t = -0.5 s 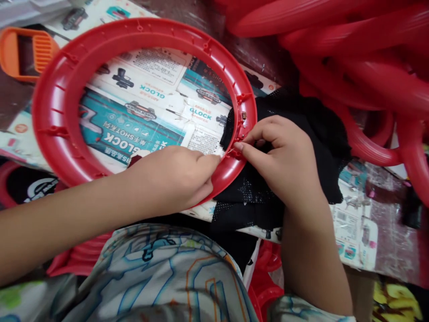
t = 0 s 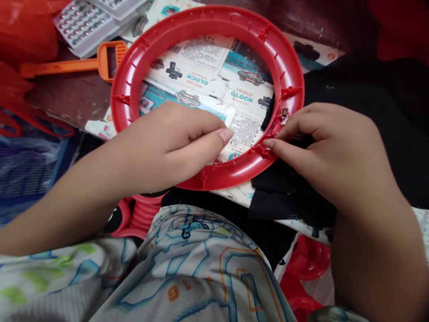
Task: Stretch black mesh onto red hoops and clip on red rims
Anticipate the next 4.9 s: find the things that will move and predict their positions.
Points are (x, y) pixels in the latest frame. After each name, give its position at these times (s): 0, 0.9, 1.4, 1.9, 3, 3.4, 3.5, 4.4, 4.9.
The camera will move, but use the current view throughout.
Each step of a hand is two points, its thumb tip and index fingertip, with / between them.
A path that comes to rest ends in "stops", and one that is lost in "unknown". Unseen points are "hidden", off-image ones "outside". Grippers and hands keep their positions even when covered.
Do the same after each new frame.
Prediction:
red plastic hoop: (208, 97) (196, 102) (194, 107) (195, 103) (192, 97) (190, 98) (190, 98) (191, 94) (195, 93)
left hand: (227, 130)/(215, 156) (245, 152)/(237, 162) (249, 155)/(239, 163) (235, 160)/(218, 171) (238, 155)/(225, 163) (237, 155)/(233, 160) (237, 156)/(230, 164) (241, 155)/(245, 150) (239, 153)/(238, 156)
right hand: (272, 138)/(275, 144) (274, 137)/(269, 142) (282, 139)/(277, 149) (273, 149)/(269, 159) (276, 146)/(273, 157) (276, 138)/(272, 148) stops

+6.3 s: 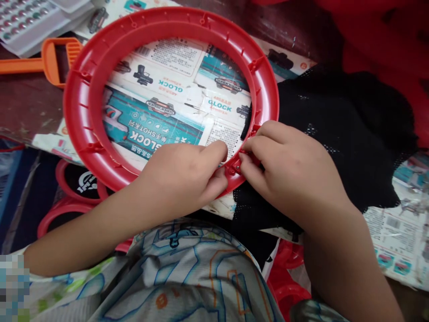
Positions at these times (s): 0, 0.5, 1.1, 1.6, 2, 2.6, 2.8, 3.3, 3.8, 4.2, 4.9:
red plastic hoop: (171, 106) (172, 108) (171, 108) (169, 108) (169, 109) (168, 114) (169, 109) (228, 87) (270, 111) (263, 187) (286, 174)
black mesh with white logo: (298, 183) (298, 183) (298, 183) (298, 183) (298, 183) (298, 183) (290, 201) (314, 224) outside outside hidden
left hand: (218, 166)/(213, 164) (220, 166)/(213, 164) (220, 165)/(213, 164) (219, 166)/(209, 168) (218, 170)/(211, 169) (215, 168)/(207, 164) (216, 161)/(214, 155) (280, 145)/(275, 147) (337, 198)/(313, 182) (306, 252)/(289, 236) unknown
right hand: (250, 150)/(246, 158) (252, 154)/(250, 163) (246, 163)/(243, 169) (244, 164)/(241, 166) (242, 163)/(237, 165) (308, 151)/(299, 146) (289, 208)/(288, 202) (352, 219)/(333, 211) unknown

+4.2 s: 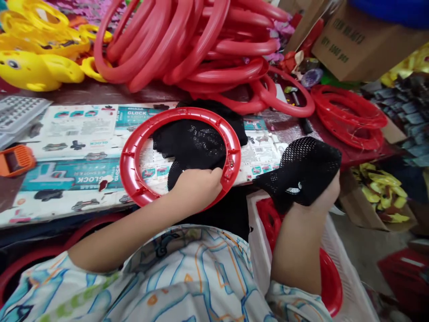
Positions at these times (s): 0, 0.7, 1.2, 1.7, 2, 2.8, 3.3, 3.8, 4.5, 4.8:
red plastic hoop: (181, 161) (188, 147) (188, 147) (188, 147) (193, 152) (195, 152) (194, 150) (192, 152) stops
black mesh with white logo: (303, 172) (243, 227) (195, 205) (173, 137) (184, 147) (185, 143) (184, 140) (187, 140) stops
left hand: (214, 177)/(213, 179) (222, 213)/(220, 219) (191, 194)/(181, 213) (156, 108)/(160, 121) (178, 107)/(178, 112) (176, 107)/(176, 108) (177, 101)/(173, 109) (176, 102)/(172, 109) (175, 105)/(172, 110) (175, 105)/(171, 111)
right hand: (325, 155)/(310, 149) (264, 204)/(257, 196) (167, 239)/(195, 177) (189, 107)/(175, 107) (193, 111)/(192, 115) (191, 109)/(184, 112) (191, 103)/(191, 107) (193, 102)/(193, 107) stops

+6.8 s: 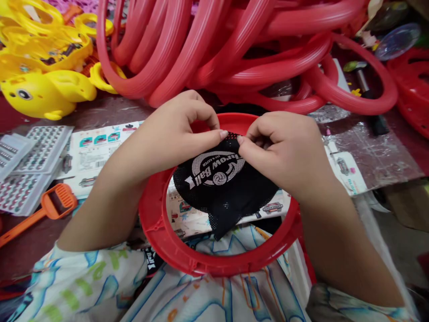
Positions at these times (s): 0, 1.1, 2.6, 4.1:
red plastic hoop: (221, 194) (216, 202) (210, 201) (218, 195)
black mesh with white logo: (221, 179) (215, 188) (215, 190) (215, 184)
left hand: (226, 132)/(217, 139) (219, 138)/(215, 126) (214, 139)/(206, 153) (211, 147)/(226, 118)
right hand: (244, 135)/(252, 149) (247, 159)/(242, 163) (253, 135)/(256, 154) (226, 164)/(236, 151)

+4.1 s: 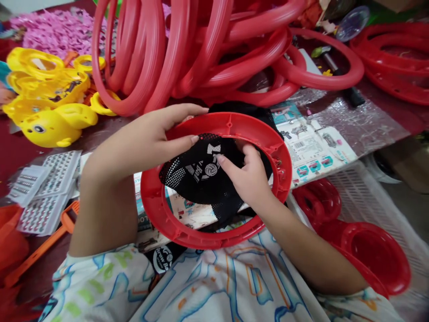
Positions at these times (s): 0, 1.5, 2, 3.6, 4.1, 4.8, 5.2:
red plastic hoop: (216, 181) (204, 179) (207, 179) hidden hidden (189, 204) (206, 205)
black mesh with white logo: (211, 172) (200, 174) (202, 172) hidden hidden (172, 189) (193, 181)
left hand: (199, 137)/(209, 111) (195, 133)/(191, 141) (198, 131)/(194, 138) unknown
right hand: (218, 153)/(226, 141) (213, 132)/(219, 143) (218, 129)/(225, 144) unknown

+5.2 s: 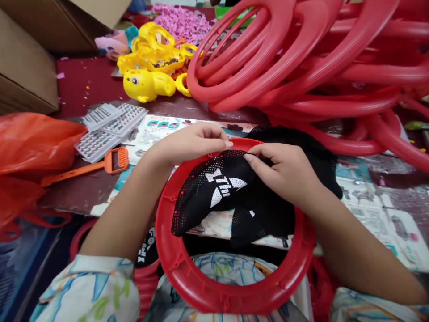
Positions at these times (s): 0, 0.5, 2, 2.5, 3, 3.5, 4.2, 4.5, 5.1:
red plastic hoop: (235, 225) (236, 208) (238, 212) (239, 213) (241, 215) (241, 220) (241, 219) (229, 215) (227, 217)
black mesh with white logo: (231, 192) (230, 193) (230, 194) (231, 193) (231, 196) (228, 196) (228, 202) (219, 203) (218, 205)
left hand: (231, 149)/(225, 153) (232, 160)/(228, 163) (230, 160)/(224, 166) (231, 160)/(223, 166) (225, 164)/(246, 161) (240, 156)/(241, 140) (240, 158)/(235, 164) (237, 162)/(225, 166) (236, 157)/(227, 166)
right hand: (248, 155)/(243, 160) (252, 163)/(239, 164) (257, 154)/(248, 144) (255, 155)/(248, 145) (255, 153)/(248, 147) (259, 171)/(241, 160) (265, 166)/(249, 166) (256, 164)/(247, 159) (257, 163)/(246, 165)

